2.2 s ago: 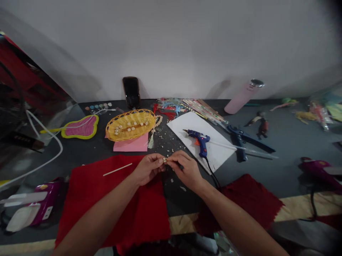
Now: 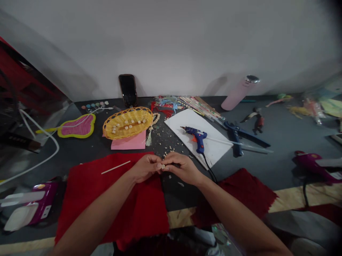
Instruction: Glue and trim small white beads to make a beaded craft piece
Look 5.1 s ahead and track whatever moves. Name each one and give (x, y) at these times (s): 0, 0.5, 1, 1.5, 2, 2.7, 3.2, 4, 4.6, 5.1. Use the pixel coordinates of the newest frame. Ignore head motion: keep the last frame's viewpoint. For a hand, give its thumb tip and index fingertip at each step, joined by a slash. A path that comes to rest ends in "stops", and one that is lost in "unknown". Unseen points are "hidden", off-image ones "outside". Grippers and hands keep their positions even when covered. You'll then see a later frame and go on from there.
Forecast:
left hand: (162, 166)/(161, 169) (162, 169)/(160, 171) (161, 164)/(162, 168) (162, 161)/(163, 163) (162, 162)/(163, 164) (163, 165)/(164, 163) (164, 164)/(164, 162) (163, 165)/(164, 164) (161, 163)/(165, 162) (162, 161)/(166, 160)
right hand: (165, 168)/(161, 165) (164, 170)/(160, 168) (165, 167)/(162, 164) (166, 166)/(162, 160) (166, 167)/(161, 161) (167, 166)/(161, 161) (166, 167)/(160, 160) (166, 167)/(160, 161) (168, 163)/(163, 156) (168, 162)/(163, 159)

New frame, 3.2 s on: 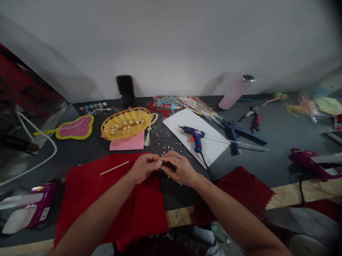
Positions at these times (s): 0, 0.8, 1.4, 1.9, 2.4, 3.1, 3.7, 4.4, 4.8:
right hand: (164, 167)/(158, 160) (164, 166)/(158, 160) (166, 163)/(161, 155) (166, 161)/(161, 159) (169, 159)/(167, 161) (171, 155)/(168, 157) (170, 157)/(166, 159) (167, 160)/(165, 159) (164, 164)/(159, 161)

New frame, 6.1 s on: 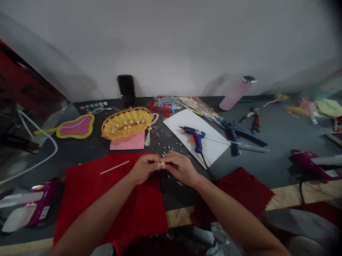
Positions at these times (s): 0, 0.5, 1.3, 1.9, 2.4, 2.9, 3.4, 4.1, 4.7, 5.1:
left hand: (162, 164)/(160, 167) (161, 163)/(161, 165) (162, 163)/(161, 165) (162, 162)/(163, 160) (163, 163)/(162, 164) (162, 163)/(162, 164) stops

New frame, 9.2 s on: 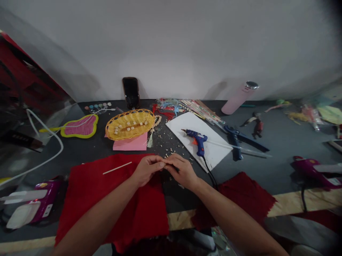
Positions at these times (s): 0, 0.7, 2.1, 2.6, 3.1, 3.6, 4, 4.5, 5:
small white bead cluster: (164, 164) (162, 161) (153, 160) (155, 158) (158, 157) (157, 159) stops
left hand: (164, 164)/(165, 164) (165, 164)/(165, 164) (153, 161)/(153, 162) (155, 160)/(156, 159) (157, 160)/(157, 158) (155, 159)/(156, 162) (156, 159)/(158, 158) (155, 161)/(155, 163) (156, 160)/(156, 160)
right hand: (167, 167)/(161, 162) (166, 165)/(160, 161) (154, 164)/(150, 158) (157, 162)/(152, 158) (160, 160)/(159, 158) (158, 162)/(156, 158) (160, 161)/(155, 155) (158, 161)/(154, 159) (158, 163)/(153, 157)

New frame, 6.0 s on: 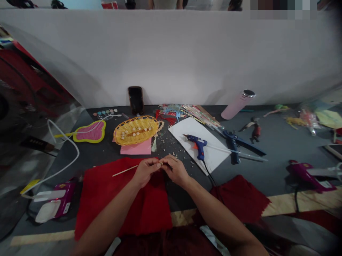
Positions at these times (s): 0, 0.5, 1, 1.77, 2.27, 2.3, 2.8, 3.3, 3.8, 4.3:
small white bead cluster: (161, 164) (161, 163) (161, 163) (160, 163) (160, 162) (159, 162) (137, 133) hidden hidden hidden
left hand: (160, 164)/(160, 167) (161, 164)/(160, 167) (161, 164)/(160, 165) (158, 165)/(159, 163) (159, 165)/(160, 163) (158, 164)/(160, 162) (137, 135)/(138, 131) (142, 132)/(143, 130) (147, 159)/(145, 161) (159, 170)/(159, 172)
right hand: (162, 165)/(159, 164) (162, 165)/(158, 164) (162, 164)/(159, 162) (163, 164)/(161, 163) (165, 162)/(161, 162) (165, 162)/(161, 162) (164, 163)/(159, 164) (165, 163)/(160, 164) (165, 162)/(166, 167) (189, 158)/(185, 162)

